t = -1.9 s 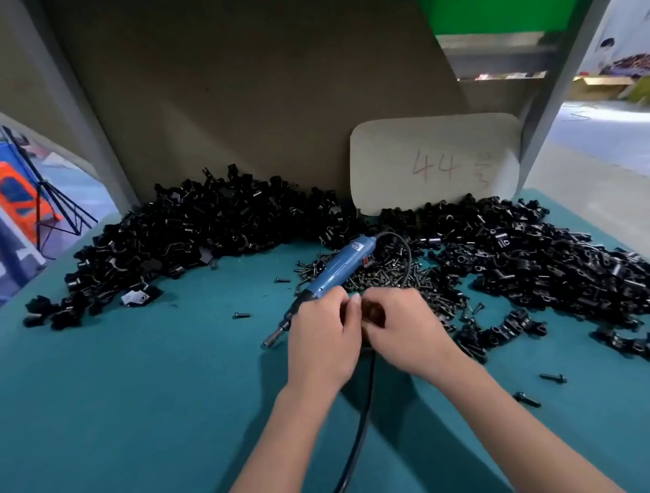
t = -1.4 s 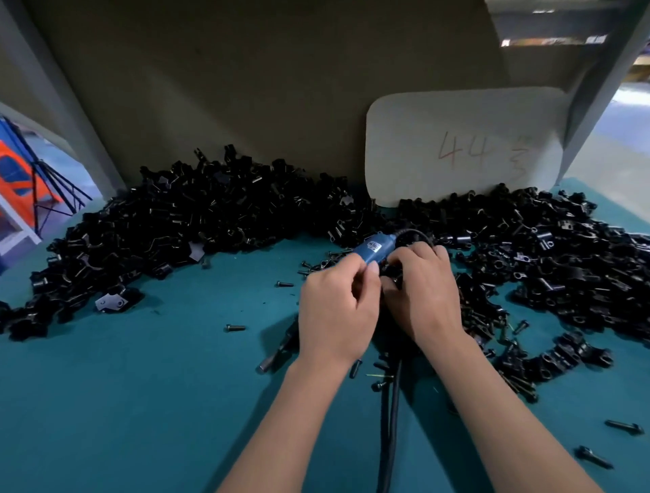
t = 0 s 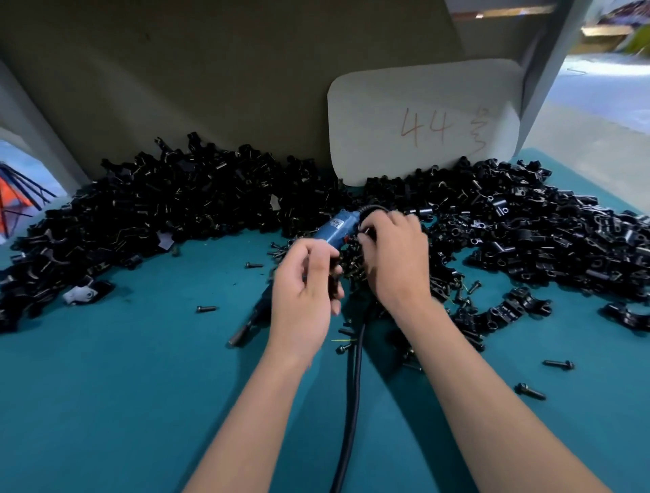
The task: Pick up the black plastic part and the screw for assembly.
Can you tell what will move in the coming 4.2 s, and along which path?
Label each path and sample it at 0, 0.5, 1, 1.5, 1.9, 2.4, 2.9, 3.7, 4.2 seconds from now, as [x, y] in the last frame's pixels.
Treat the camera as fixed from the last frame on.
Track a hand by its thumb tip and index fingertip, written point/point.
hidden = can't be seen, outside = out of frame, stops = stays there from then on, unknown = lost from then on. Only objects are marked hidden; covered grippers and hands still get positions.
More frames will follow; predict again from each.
black plastic clamp base: [331, 280] [308, 316] [309, 300] [305, 292] [313, 289] [312, 286] [311, 283] [290, 278] [316, 302]
black plastic clamp cap: [368, 234] [367, 277] [383, 261] [351, 280] [332, 281] [321, 279] [318, 279] [299, 275] [322, 295]
dark metal screw: hidden hidden hidden [370, 272] hidden hidden hidden [327, 283] [338, 291]
left hand: [324, 244]/[336, 260] [335, 327]/[306, 306] [314, 309]/[321, 277] [322, 299]/[311, 281] [325, 300]/[316, 276] [325, 300]/[312, 277] [314, 292]/[308, 272] [292, 277]/[287, 272] [329, 299]/[323, 286]
right hand: [364, 231]/[366, 226] [345, 278]/[347, 268] [368, 271]/[376, 232] [346, 274]/[355, 269] [337, 293]/[333, 269] [330, 290]/[322, 267] [326, 291]/[321, 275] [338, 283]/[334, 283] [346, 272]/[342, 271]

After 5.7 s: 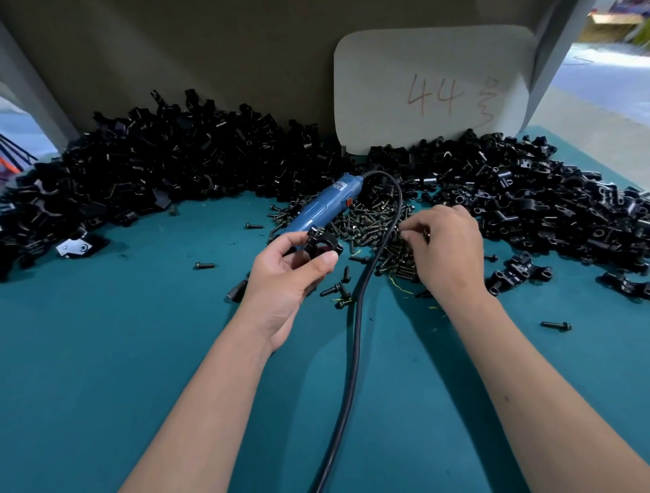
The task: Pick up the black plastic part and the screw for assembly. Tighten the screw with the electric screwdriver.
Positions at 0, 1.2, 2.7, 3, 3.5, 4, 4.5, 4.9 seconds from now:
blue electric screwdriver: [307, 224] [307, 224] [307, 224] [307, 224] [307, 224] [307, 224] [310, 213] [349, 194]
black plastic clamp base: [320, 243] [317, 245] [316, 244] [317, 243] [302, 252] [314, 258] [260, 232] [244, 238]
black plastic clamp cap: [327, 239] [324, 240] [322, 238] [323, 238] [308, 245] [317, 252] [263, 226] [249, 228]
dark metal screw: [316, 233] [314, 236] hidden hidden hidden hidden [260, 223] [242, 214]
dark metal screw: [400, 233] [337, 245] [331, 241] [332, 240] [313, 237] [293, 233] [273, 229] [258, 226]
left hand: [333, 256]/[319, 239] [335, 258]/[317, 244] [330, 252]/[328, 239] [330, 253]/[326, 239] [327, 244]/[316, 237] [342, 251]/[332, 236] [282, 214]/[272, 227] [230, 213]/[242, 235]
right hand: [408, 231]/[403, 228] [350, 248]/[338, 237] [332, 233]/[334, 238] [332, 233]/[339, 244] [323, 239]/[312, 232] [329, 232]/[338, 255] [285, 204]/[343, 193] [330, 192]/[366, 193]

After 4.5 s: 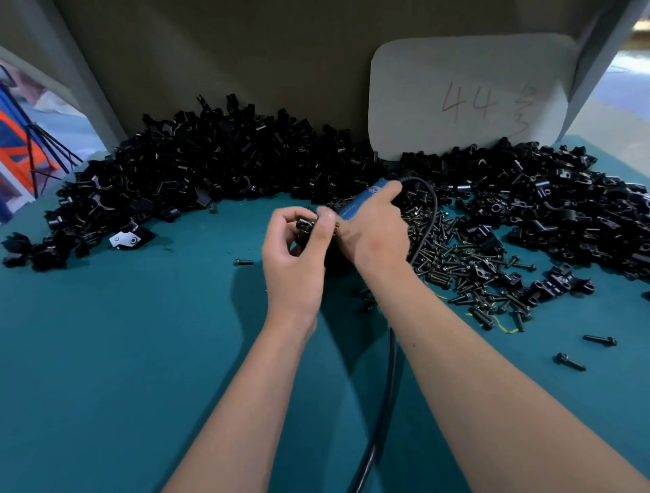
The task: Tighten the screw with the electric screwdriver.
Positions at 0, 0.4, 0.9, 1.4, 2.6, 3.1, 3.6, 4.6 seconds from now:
blue electric screwdriver: [345, 215] [386, 199] [456, 181] [480, 200] [486, 206] [481, 206] [485, 197] [496, 167]
black plastic clamp base: [305, 232] [287, 237] [310, 250] [324, 253] [328, 256] [328, 256] [328, 253] [327, 247]
black plastic clamp cap: [308, 226] [292, 227] [316, 243] [328, 250] [332, 253] [333, 256] [332, 250] [331, 243]
dark metal screw: [305, 223] [287, 214] [312, 229] [343, 254] [347, 260] [342, 260] [343, 264] hidden
dark metal screw: [315, 229] [300, 226] [322, 235] [331, 246] hidden hidden hidden [336, 238]
left hand: [327, 215]/[316, 227] [275, 212]/[286, 234] [308, 228]/[303, 245] [341, 247]/[329, 259] [344, 249]/[325, 265] [339, 240]/[334, 253] [344, 246]/[330, 259] [335, 237]/[328, 250]
right hand: [323, 206]/[379, 197] [368, 196]/[403, 198] [448, 160]/[458, 158] [506, 147]/[477, 177] [505, 162]/[471, 185] [510, 160]/[471, 185] [495, 153]/[469, 178] [519, 120]/[481, 143]

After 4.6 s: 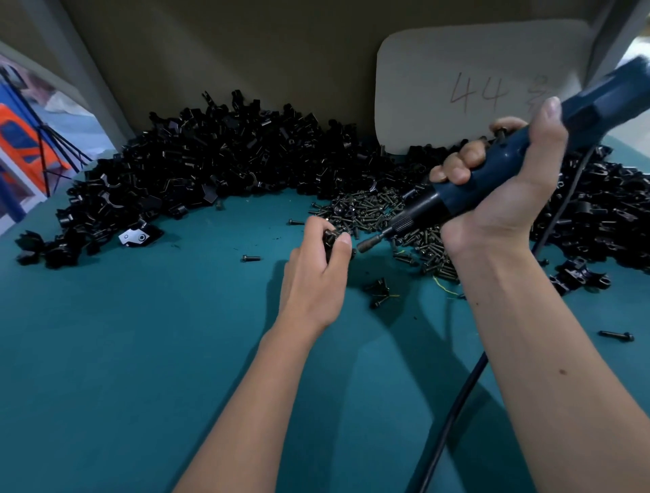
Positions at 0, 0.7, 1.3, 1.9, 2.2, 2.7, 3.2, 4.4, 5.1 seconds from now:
blue electric screwdriver: [508, 158] [487, 200] [483, 194] [479, 203] [474, 212] [474, 210] [477, 208] [486, 197] [410, 217]
black plastic clamp base: [334, 242] [337, 255] [341, 260] [341, 260] [342, 261] [343, 262] [344, 264] [337, 255] [298, 253]
black plastic clamp cap: [338, 238] [342, 252] [345, 258] [345, 257] [346, 258] [348, 259] [349, 261] [341, 252] [302, 241]
dark metal screw: [343, 233] [350, 250] [351, 257] [349, 257] [350, 259] [351, 259] [351, 261] [345, 251] [312, 234]
left hand: [342, 232]/[335, 245] [375, 255]/[334, 252] [369, 259]/[333, 266] [368, 258]/[331, 266] [371, 258]/[332, 268] [371, 260]/[335, 269] [372, 261]/[335, 271] [367, 250]/[329, 268] [287, 228]/[299, 250]
right hand: [532, 109]/[493, 134] [530, 143]/[493, 171] [516, 151]/[480, 175] [515, 159]/[478, 184] [513, 171]/[476, 195] [513, 169]/[475, 191] [513, 167]/[475, 190] [541, 154]/[495, 180] [389, 210]/[408, 199]

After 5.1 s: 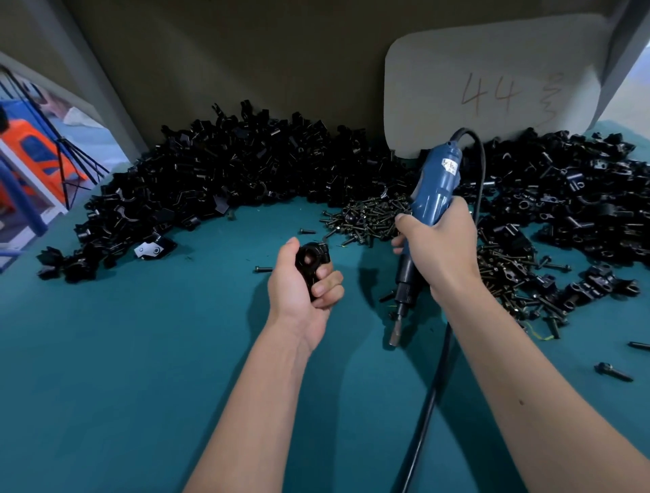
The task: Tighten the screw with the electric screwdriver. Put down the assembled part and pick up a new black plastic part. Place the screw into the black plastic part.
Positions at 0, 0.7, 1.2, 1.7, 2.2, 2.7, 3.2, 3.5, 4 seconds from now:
blue electric screwdriver: [424, 226] [399, 253] [396, 258] stops
black plastic clamp base: [310, 264] [321, 260] [552, 233] outside stops
black plastic clamp cap: [314, 252] [324, 247] [558, 224] outside outside stops
black plastic clamp cap: hidden hidden hidden hidden [577, 261] [421, 219] [324, 231] [330, 231] [368, 207]
black plastic clamp base: hidden hidden hidden hidden hidden hidden hidden [264, 185] [324, 226]
left hand: [298, 239]/[310, 261] [301, 227]/[315, 256] [553, 243]/[567, 222] outside [541, 269]/[546, 265] [393, 202]/[402, 203] [289, 211]/[266, 181] [285, 211]/[278, 199] [329, 230]/[318, 213]
right hand: [401, 218]/[421, 207] [375, 231]/[397, 223] [580, 184]/[582, 246] outside [572, 262]/[585, 252] [437, 206]/[420, 225] [317, 233]/[312, 228] [330, 224]/[313, 217] [363, 211]/[358, 192]

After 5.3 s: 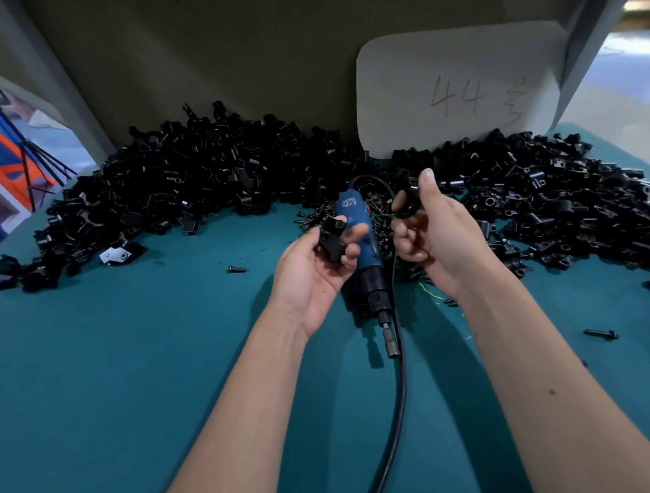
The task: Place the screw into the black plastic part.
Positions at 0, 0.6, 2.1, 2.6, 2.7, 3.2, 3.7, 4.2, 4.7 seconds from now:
black plastic clamp cap: [408, 202] hidden [365, 229] [357, 229] [357, 230] [366, 230] [367, 229] [369, 229] [360, 230]
black plastic clamp base: [332, 239] [331, 235] [350, 242] [343, 243] [343, 244] [355, 234] [358, 235] [358, 234] [347, 235]
dark metal screw: hidden hidden hidden [417, 258] [425, 241] [368, 216] [370, 216] [365, 222] [347, 221]
left hand: [320, 230]/[346, 224] [328, 221]/[331, 226] [353, 226]/[356, 222] [345, 228]/[347, 226] [346, 230]/[347, 226] [360, 234]/[356, 223] [369, 238]/[360, 224] [370, 238]/[363, 223] [356, 233]/[346, 221]
right hand: [420, 173]/[395, 209] [392, 214]/[391, 205] [391, 256]/[396, 244] [420, 258]/[421, 257] [426, 239]/[427, 240] [376, 216]/[372, 210] [377, 213]/[380, 205] [370, 223]/[375, 205] [427, 245]/[434, 243]

